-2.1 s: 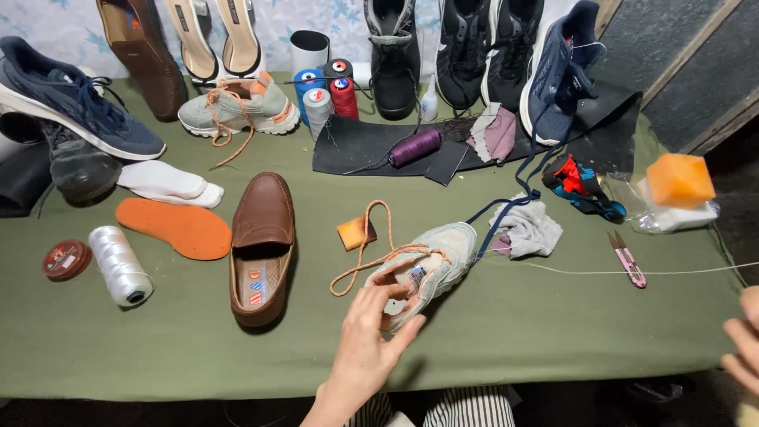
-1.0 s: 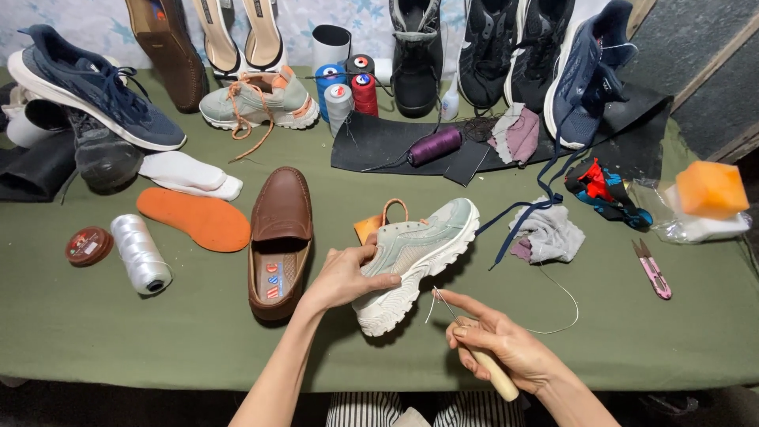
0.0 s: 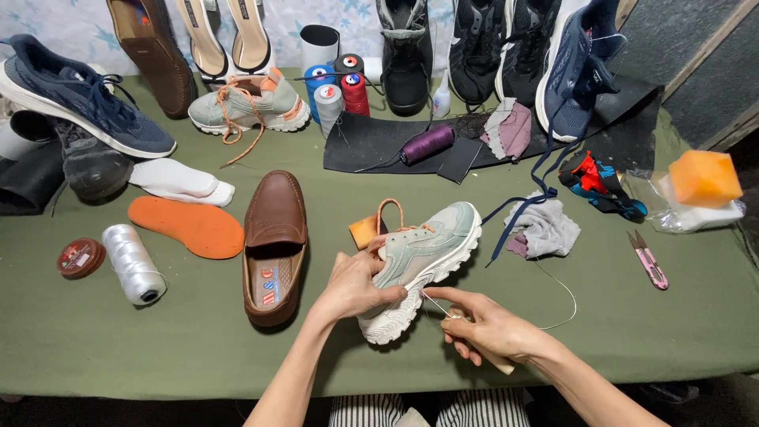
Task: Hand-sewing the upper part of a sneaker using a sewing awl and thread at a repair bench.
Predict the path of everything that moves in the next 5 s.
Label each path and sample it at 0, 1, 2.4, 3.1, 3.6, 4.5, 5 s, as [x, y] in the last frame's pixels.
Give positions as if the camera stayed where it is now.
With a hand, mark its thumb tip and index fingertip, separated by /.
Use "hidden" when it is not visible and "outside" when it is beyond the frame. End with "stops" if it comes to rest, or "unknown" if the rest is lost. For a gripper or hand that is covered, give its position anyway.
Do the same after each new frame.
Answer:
sewing awl with wooden handle: [472, 338] [468, 320] [486, 323] [482, 325] [480, 327] stops
length of white thread: [568, 319] [572, 314] [575, 302] [574, 313] [574, 306] [570, 314] [571, 297]
left hand: [403, 293]/[368, 287] [405, 297]/[371, 287] [414, 306]/[382, 291] [414, 302]/[373, 289] stops
right hand: [445, 322]/[421, 292] [451, 320]/[423, 292] [451, 312]/[428, 295] [463, 324]/[442, 318] [444, 315]/[428, 309] [453, 320]/[439, 321] [442, 319]/[430, 308]

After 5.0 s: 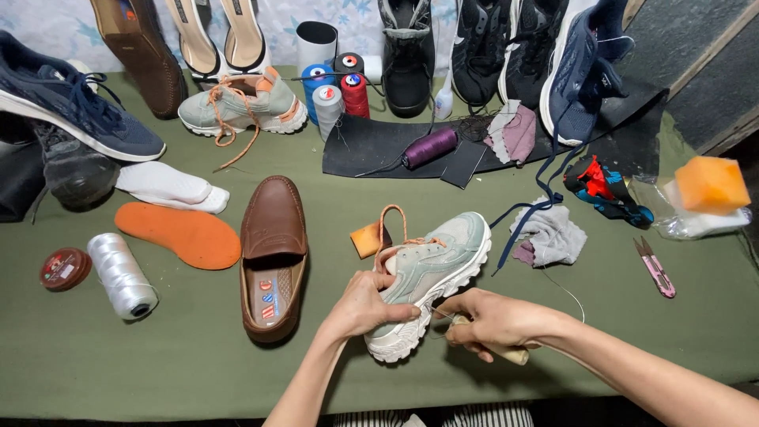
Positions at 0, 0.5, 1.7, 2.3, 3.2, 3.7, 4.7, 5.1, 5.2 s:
grey-green sneaker with orange laces: [428, 280] [423, 276] [426, 266] [421, 266] [424, 272] [404, 263] [395, 271] stops
sewing awl with wooden handle: [484, 338] [451, 320] [445, 315] [437, 315] [467, 335] [507, 393] [433, 360] [425, 351] [420, 348]
length of white thread: [581, 311] [576, 331] [574, 332] [572, 331] [576, 331] [526, 337] stops
left hand: [418, 313]/[382, 306] [409, 308]/[404, 301] [406, 303]/[399, 301] [399, 294]/[395, 296] [415, 309]/[410, 308] [384, 306]/[397, 300] [373, 334]/[376, 322] [370, 325]/[369, 312] [368, 323]/[365, 312]
right hand: [449, 335]/[434, 322] [463, 330]/[465, 328] [458, 324]/[458, 319] [469, 335]/[444, 302] [463, 332]/[464, 358] [505, 404]/[482, 384] [432, 371]/[427, 354] [424, 359]/[419, 316] [422, 356]/[412, 311]

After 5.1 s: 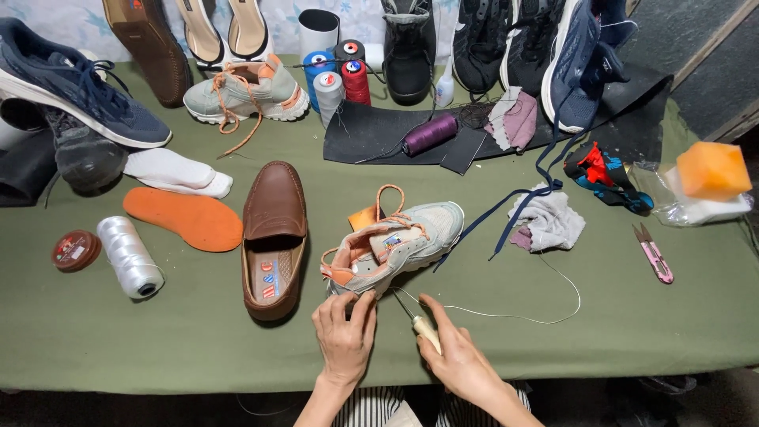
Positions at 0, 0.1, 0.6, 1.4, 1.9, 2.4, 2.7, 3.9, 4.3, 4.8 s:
sewing awl with wooden handle: [423, 330] [418, 327] [430, 324] [464, 347] [460, 367] [460, 367] [461, 367] [464, 381] [473, 360] [472, 357]
left hand: [371, 304]/[370, 292] [369, 303]/[366, 292] [363, 310]/[365, 296] [410, 306]/[414, 308] [395, 309]/[399, 301] [404, 315]/[404, 302] [407, 322]/[414, 303] [408, 339]/[414, 338] [419, 323]/[429, 326] [420, 316]/[430, 319]
right hand: [422, 337]/[419, 297] [420, 334]/[411, 292] [431, 334]/[411, 302] [459, 357]/[436, 314] [458, 379]/[427, 328] [461, 382]/[429, 325] [463, 383]/[432, 326] [469, 394]/[432, 351] [467, 374]/[443, 340] [465, 366]/[442, 338]

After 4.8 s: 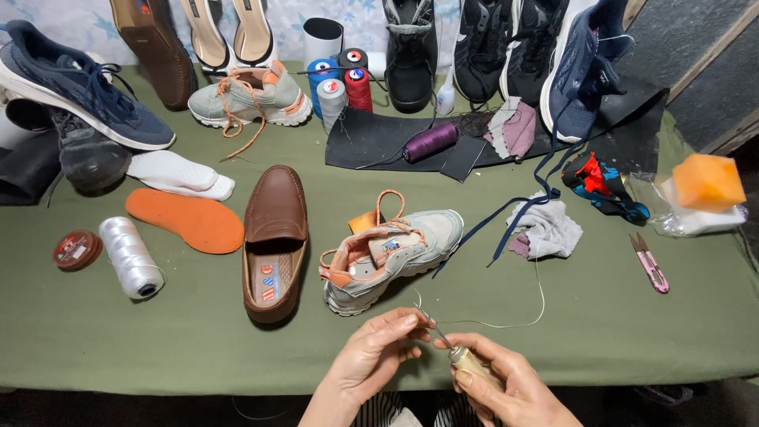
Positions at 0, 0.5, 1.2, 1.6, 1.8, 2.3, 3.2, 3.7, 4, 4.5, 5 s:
sewing awl with wooden handle: [466, 361] [463, 336] [444, 324] [448, 317] [444, 317] [440, 314] [446, 310] [450, 311] [444, 352] [432, 361] [434, 364]
length of white thread: [506, 326] [507, 323] [503, 324] [508, 324] [509, 324] [509, 324] [511, 324] [512, 325] [493, 318] [488, 318] [486, 318]
left hand: [415, 320]/[425, 322] [412, 325]/[420, 323] [415, 338]/[424, 337] [372, 310]/[377, 299] [404, 327]/[409, 323] [402, 328]/[409, 328] [413, 335]/[416, 329] [409, 328]/[411, 325] [391, 309]/[391, 305] [394, 311]/[395, 307] [395, 314]/[395, 308]
right hand: [459, 370]/[437, 342] [440, 345]/[426, 320] [415, 333]/[418, 337] [425, 324]/[428, 335] [420, 324]/[423, 331] [416, 321]/[418, 328] [419, 315]/[421, 323] [432, 312]/[423, 305] [440, 349]/[413, 325] [427, 355]/[399, 342] [430, 351]/[404, 347]

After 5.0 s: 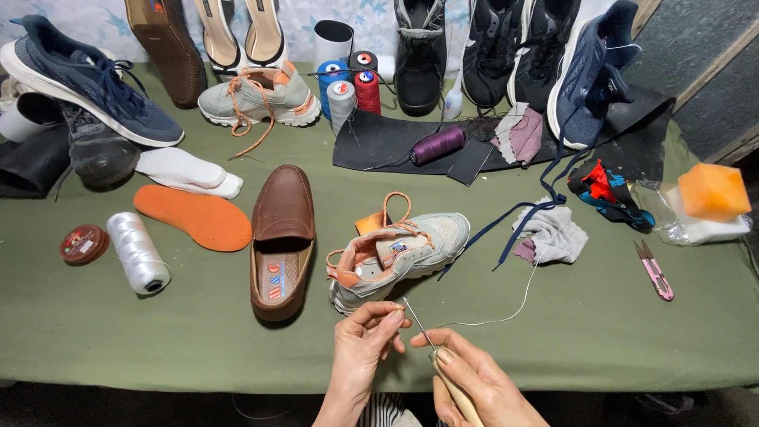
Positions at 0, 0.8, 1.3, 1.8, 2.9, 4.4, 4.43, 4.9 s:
left hand: [402, 315]/[401, 310] [396, 310]/[397, 306] [398, 316]/[397, 309] [395, 315]/[395, 309] [396, 319]/[395, 312] [412, 334]/[412, 327] stops
right hand: [438, 352]/[410, 348] [436, 360]/[409, 354] [434, 356]/[408, 350] [434, 357]/[408, 350] [434, 356]/[408, 350] [441, 348]/[411, 315] stops

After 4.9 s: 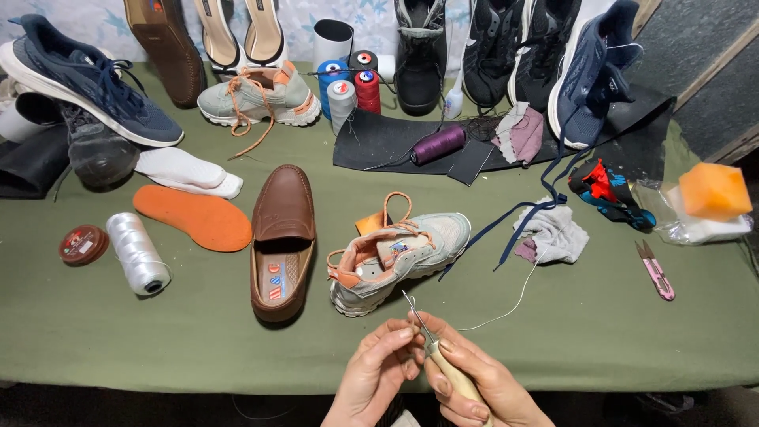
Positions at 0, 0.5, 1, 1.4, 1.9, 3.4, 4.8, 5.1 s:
length of white thread: [492, 320] [492, 319] [492, 320] [488, 312] [480, 315] [472, 295] stops
left hand: [411, 333]/[413, 333] [411, 333]/[412, 331] [405, 333]/[408, 332] [405, 340]/[411, 331] [381, 302]/[402, 294] [393, 317]/[395, 312] [411, 328]/[418, 343] [397, 317]/[400, 319]
right hand: [442, 347]/[416, 319] [443, 346]/[417, 312] [446, 343]/[421, 303] [449, 345]/[421, 302] [432, 359]/[407, 319] [442, 356]/[407, 315] [437, 358]/[411, 323] [438, 356]/[413, 315]

